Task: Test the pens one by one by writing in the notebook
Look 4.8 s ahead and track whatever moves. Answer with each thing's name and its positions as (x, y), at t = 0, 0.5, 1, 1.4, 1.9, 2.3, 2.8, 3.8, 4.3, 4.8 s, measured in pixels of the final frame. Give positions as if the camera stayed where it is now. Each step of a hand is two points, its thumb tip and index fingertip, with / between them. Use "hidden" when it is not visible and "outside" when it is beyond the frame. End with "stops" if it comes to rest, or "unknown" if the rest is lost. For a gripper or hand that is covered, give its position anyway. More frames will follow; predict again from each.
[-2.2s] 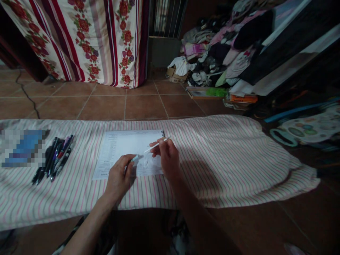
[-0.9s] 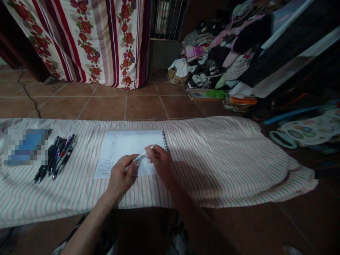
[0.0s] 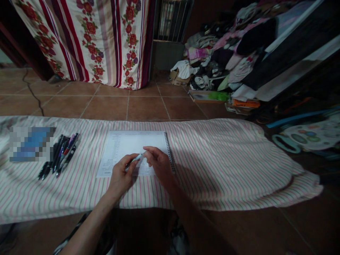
left hand: (137, 161)/(140, 157) (134, 160)/(134, 155) (133, 161)/(132, 157) (132, 163)/(133, 158) (130, 162)/(131, 157) (130, 162)/(132, 157) (131, 161)/(132, 157) (133, 158)/(134, 153) (134, 158)/(136, 153) (137, 159)/(140, 155)
right hand: (146, 153)/(144, 149) (160, 147)/(159, 145) (157, 148)/(154, 146) (153, 149)/(151, 147) (154, 148)/(153, 149) (153, 149)/(153, 150) (156, 146)/(153, 146) (154, 143)/(152, 142) (150, 144)/(149, 144) (144, 150)/(142, 151)

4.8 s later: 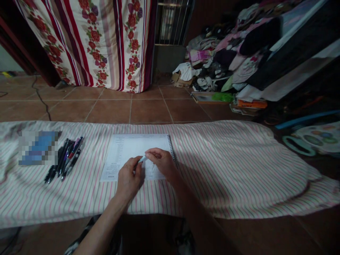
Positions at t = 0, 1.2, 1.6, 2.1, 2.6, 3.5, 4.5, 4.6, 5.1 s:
pen with light blue barrel: (140, 161) (134, 164) (130, 162) (131, 164) stops
left hand: (140, 163)/(143, 158) (138, 161)/(138, 159) (133, 161)/(133, 159) (135, 162)/(135, 160) stops

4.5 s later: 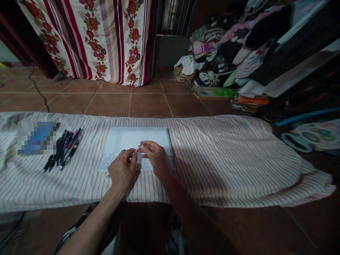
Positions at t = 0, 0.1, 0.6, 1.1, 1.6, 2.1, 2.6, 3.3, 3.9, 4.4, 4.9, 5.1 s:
white pen tip cone: hidden hidden hidden hidden hidden hidden hidden hidden (152, 155) (152, 155) (150, 148) (149, 147)
right hand: (140, 145)/(140, 143) (140, 145)/(140, 144) (139, 147)/(138, 146) (139, 147)/(138, 145) (139, 147)/(138, 145) (140, 147)/(138, 145) (140, 147)/(138, 145) (143, 146)/(141, 143) (153, 155)/(148, 155) (151, 157)/(147, 157) (150, 150)/(147, 147) (151, 147)/(148, 145)

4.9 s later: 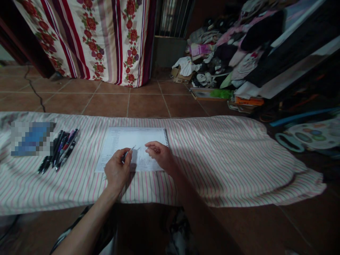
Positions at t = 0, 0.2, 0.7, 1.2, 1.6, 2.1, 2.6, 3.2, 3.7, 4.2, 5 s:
white pen tip cone: (147, 148) (147, 147) (146, 147) (145, 148) (145, 146) (144, 146) (144, 146) (142, 147) (141, 148) stops
left hand: (129, 152)/(129, 151) (130, 153)/(130, 151) (131, 154)/(131, 152) (134, 155)/(135, 154) stops
right hand: (148, 151)/(145, 147) (149, 148)/(145, 145) (147, 147)/(144, 145) (145, 148)/(146, 146) (146, 146)/(145, 143) (145, 146)/(144, 143) (144, 146)/(144, 143) (143, 148)/(142, 145) (141, 150)/(140, 147) stops

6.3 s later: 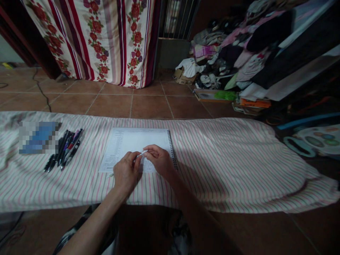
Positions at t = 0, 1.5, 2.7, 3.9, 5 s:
right hand: (144, 154)/(143, 151) (145, 155)/(143, 154) (147, 152)/(145, 159) (146, 154)/(148, 161) (147, 151)/(148, 157)

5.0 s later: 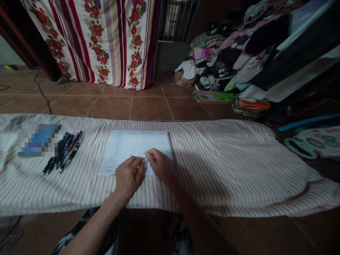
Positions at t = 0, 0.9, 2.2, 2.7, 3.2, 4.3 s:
right hand: (147, 153)/(148, 159) (147, 158)/(143, 158) (144, 155)/(149, 166) (144, 155)/(148, 167) (144, 159)/(141, 156) (146, 160)/(144, 159)

